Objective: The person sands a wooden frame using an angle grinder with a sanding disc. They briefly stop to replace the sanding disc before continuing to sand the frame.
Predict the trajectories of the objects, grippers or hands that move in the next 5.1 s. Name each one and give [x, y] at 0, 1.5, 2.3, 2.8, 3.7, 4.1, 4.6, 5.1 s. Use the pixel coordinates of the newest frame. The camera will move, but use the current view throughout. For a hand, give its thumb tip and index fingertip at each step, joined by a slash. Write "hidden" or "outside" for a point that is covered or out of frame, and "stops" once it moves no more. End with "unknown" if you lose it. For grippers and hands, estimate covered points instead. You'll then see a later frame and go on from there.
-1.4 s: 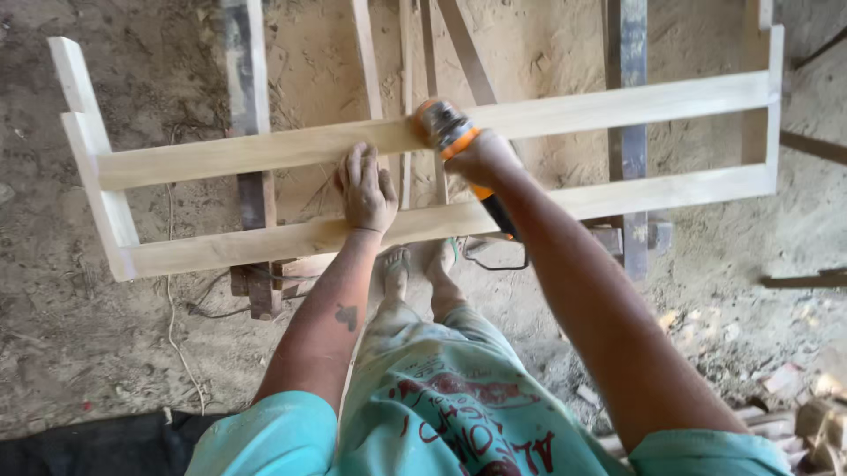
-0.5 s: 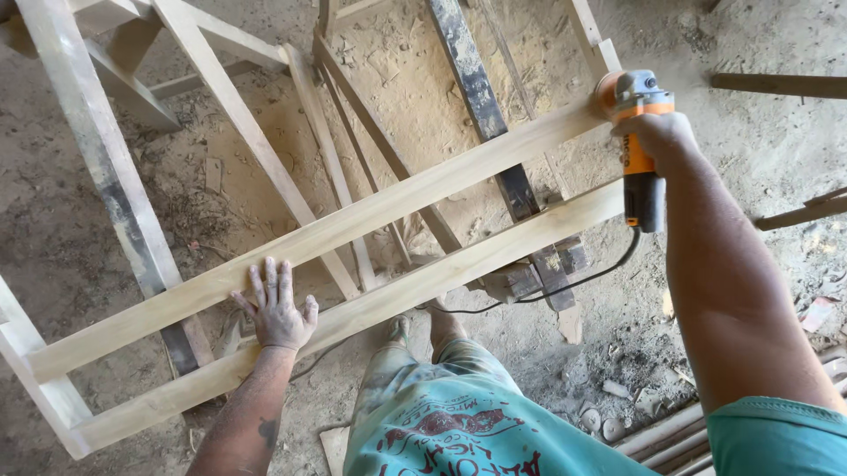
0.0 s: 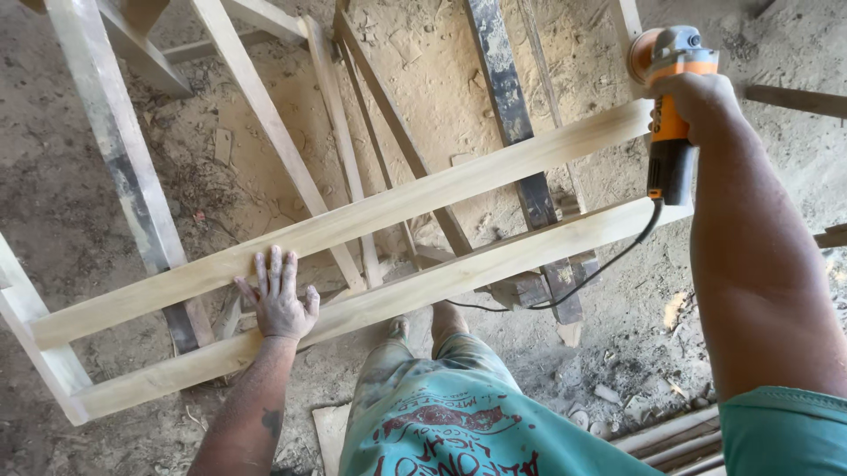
orange and black angle grinder: [674, 111] [678, 244] [678, 264] [463, 320] [109, 404] [36, 328] [116, 375] [297, 365]
pale wooden frame with two long slats: [357, 218] [374, 236] [362, 251] [153, 415] outside outside outside outside
left hand: [309, 285]/[290, 250] [310, 287]/[290, 249] [310, 281]/[292, 246] [296, 287]/[284, 257] outside outside outside [162, 383]/[134, 360]
right hand: [651, 95]/[666, 92] [663, 230]/[678, 227] [660, 251]/[675, 244] [442, 327]/[458, 313] [100, 422]/[104, 394] [29, 344]/[31, 331] [104, 396]/[108, 371] [284, 380]/[300, 358]

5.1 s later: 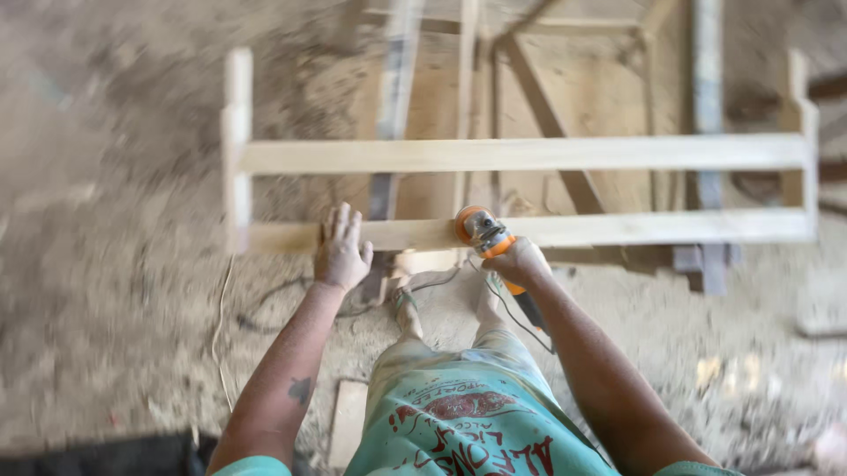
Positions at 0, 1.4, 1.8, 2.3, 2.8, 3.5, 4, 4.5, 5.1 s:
orange and black angle grinder: [500, 259] [775, 409] [799, 370] [679, 299] [811, 275] [498, 310] [497, 294] [474, 286] [299, 300]
pale wooden frame with two long slats: [523, 153] [845, 112] outside [815, 226] [681, 243] [493, 298] [400, 307] [409, 273] [135, 318]
left hand: [367, 242]/[355, 212] [572, 160]/[574, 118] [620, 195]/[625, 183] [570, 271]/[583, 236] [449, 289]/[450, 262] [269, 354]/[268, 347] [295, 331]/[281, 315] [297, 352]/[294, 326] [289, 357]/[272, 307]
right hand: [487, 268]/[498, 257] [778, 396]/[780, 393] [788, 360]/[798, 351] [662, 300]/[668, 295] [780, 245]/[784, 244] [474, 306]/[484, 295] [466, 285]/[481, 281] [455, 274]/[468, 272] [275, 292]/[294, 288]

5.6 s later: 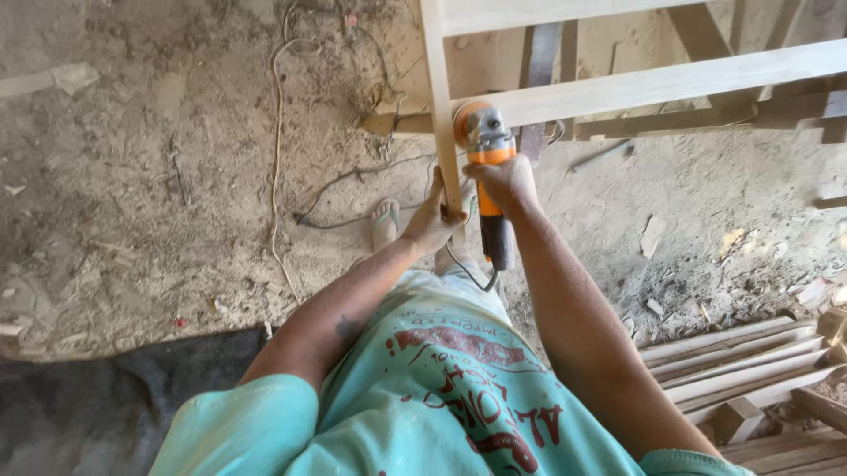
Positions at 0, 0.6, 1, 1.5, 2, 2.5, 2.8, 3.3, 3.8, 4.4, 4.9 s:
orange and black angle grinder: [491, 178] [624, 144] [513, 147] [672, 132] [663, 123] [702, 120] [790, 124] [831, 107] [665, 136] [645, 126] [636, 134]
pale wooden frame with two long slats: [695, 78] [711, 82] [684, 79] [714, 70] [637, 87] [781, 60] [780, 66] [817, 52] [799, 62] [759, 70] [773, 70]
left hand: [462, 218]/[430, 167] [463, 218]/[442, 180] [465, 216]/[436, 166] [467, 214]/[450, 181] [448, 127]/[427, 90] [489, 103]/[478, 43] [605, 131]/[612, 80] [602, 115]/[608, 70] [505, 134]/[494, 86] [547, 171]/[543, 141] [520, 123]/[495, 97]
right hand: [469, 169]/[479, 169] [602, 124]/[607, 123] [495, 151]/[509, 148] [659, 121]/[669, 118] [635, 114]/[641, 116] [687, 123]/[698, 122] [776, 113]/[781, 114] [818, 89]/[821, 93] [652, 142]/[661, 134] [625, 129]/[632, 115] [624, 143]/[631, 132]

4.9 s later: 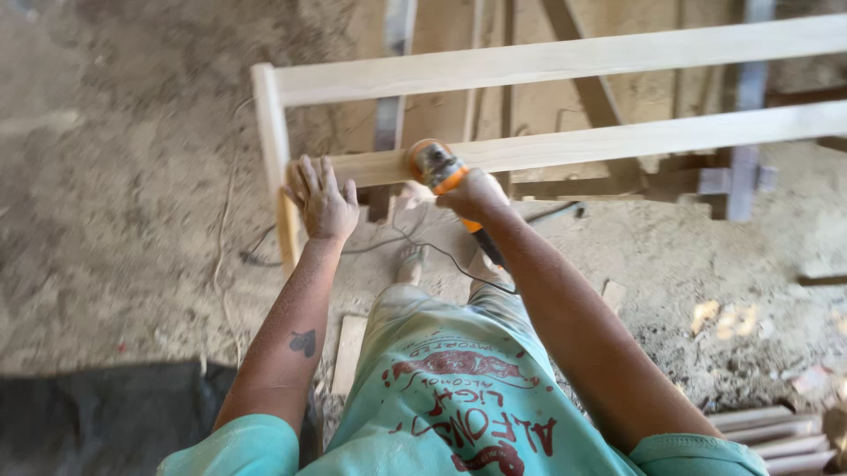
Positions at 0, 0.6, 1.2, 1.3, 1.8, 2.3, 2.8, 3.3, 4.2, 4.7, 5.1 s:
orange and black angle grinder: [457, 198] [750, 167] outside outside [823, 161] outside [750, 164] outside [726, 166] outside outside
pale wooden frame with two long slats: [582, 145] [619, 138] [671, 131] [670, 135] [683, 132] [680, 132] [677, 131] [657, 130] [621, 135] [640, 135] [653, 130]
left hand: [350, 182]/[321, 156] [596, 173]/[595, 130] [617, 156]/[619, 125] [615, 149]/[619, 125] [619, 154]/[628, 122] [626, 156]/[634, 123] [646, 158]/[631, 121] [632, 149]/[621, 116] [469, 156]/[420, 146] [609, 171]/[581, 137] [610, 174]/[589, 135]
right hand: [439, 207]/[458, 196] [731, 158]/[738, 155] outside outside [810, 158]/[816, 150] outside [739, 169]/[743, 167] [842, 143]/outside [703, 164]/[708, 158] outside [844, 153]/[846, 151]

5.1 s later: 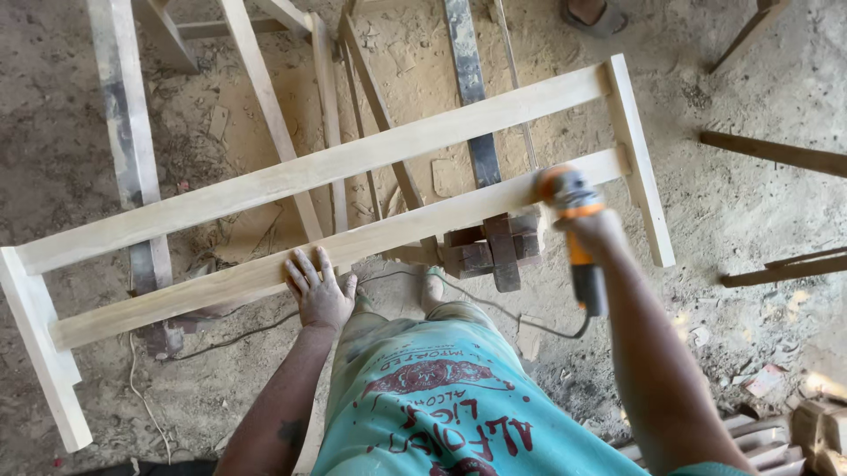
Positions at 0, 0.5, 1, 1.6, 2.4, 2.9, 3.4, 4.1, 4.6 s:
orange and black angle grinder: [581, 235] [441, 186] [587, 130] [464, 157] [601, 128] [522, 157] [503, 130] [279, 211] [452, 162]
pale wooden frame with two long slats: [357, 242] [365, 243] [363, 243] [363, 241] [360, 241] [359, 240] [345, 236] [297, 255] [352, 242]
left hand: [355, 277]/[317, 248] [349, 291]/[319, 250] [347, 289]/[319, 247] [347, 289]/[317, 245] [349, 290]/[316, 244] [346, 293]/[316, 248] [337, 296]/[315, 251] [89, 317]/[66, 299] [44, 344]/[49, 345]
right hand: [556, 228]/[569, 220] [420, 193]/[431, 182] [564, 121]/[579, 109] [439, 164]/[447, 149] [562, 119]/[577, 112] [521, 143]/[530, 130] [486, 131]/[494, 112] [257, 217]/[266, 204] [432, 140]/[450, 130]

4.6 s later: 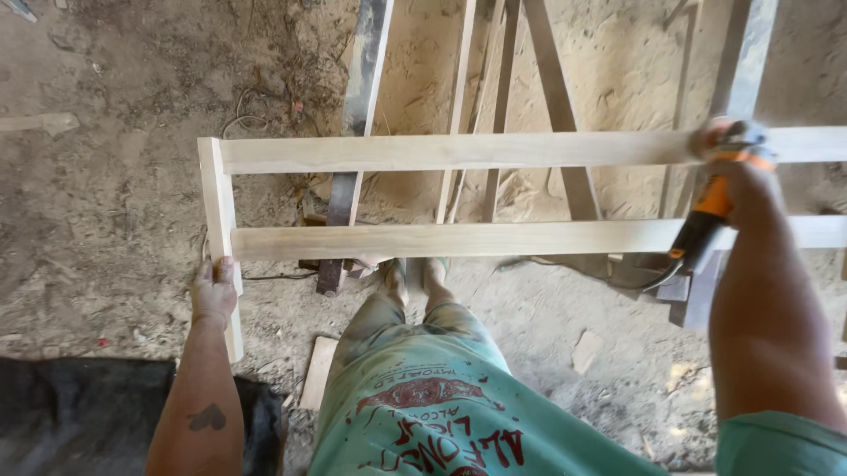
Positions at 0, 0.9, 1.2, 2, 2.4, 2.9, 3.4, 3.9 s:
orange and black angle grinder: [717, 192] [329, 159] [267, 149] [362, 188] [498, 184] [438, 174] [271, 186] [319, 163]
pale wooden frame with two long slats: [562, 238] [517, 214] [504, 206] [537, 213] [541, 211] [524, 212] [512, 210] [510, 214]
left hand: [231, 255]/[224, 256] [264, 242]/[265, 221] [260, 236]/[248, 203] [257, 245]/[260, 233] [256, 244]/[263, 234] [259, 242]/[265, 238] [247, 243]/[241, 208] [255, 246]/[250, 215]
right hand: [709, 164]/[724, 157] [306, 147]/[321, 139] [242, 137]/[257, 133] [342, 174]/[357, 175] [477, 170]/[499, 166] [419, 158]/[432, 147] [246, 173]/[264, 174] [297, 154]/[310, 152]

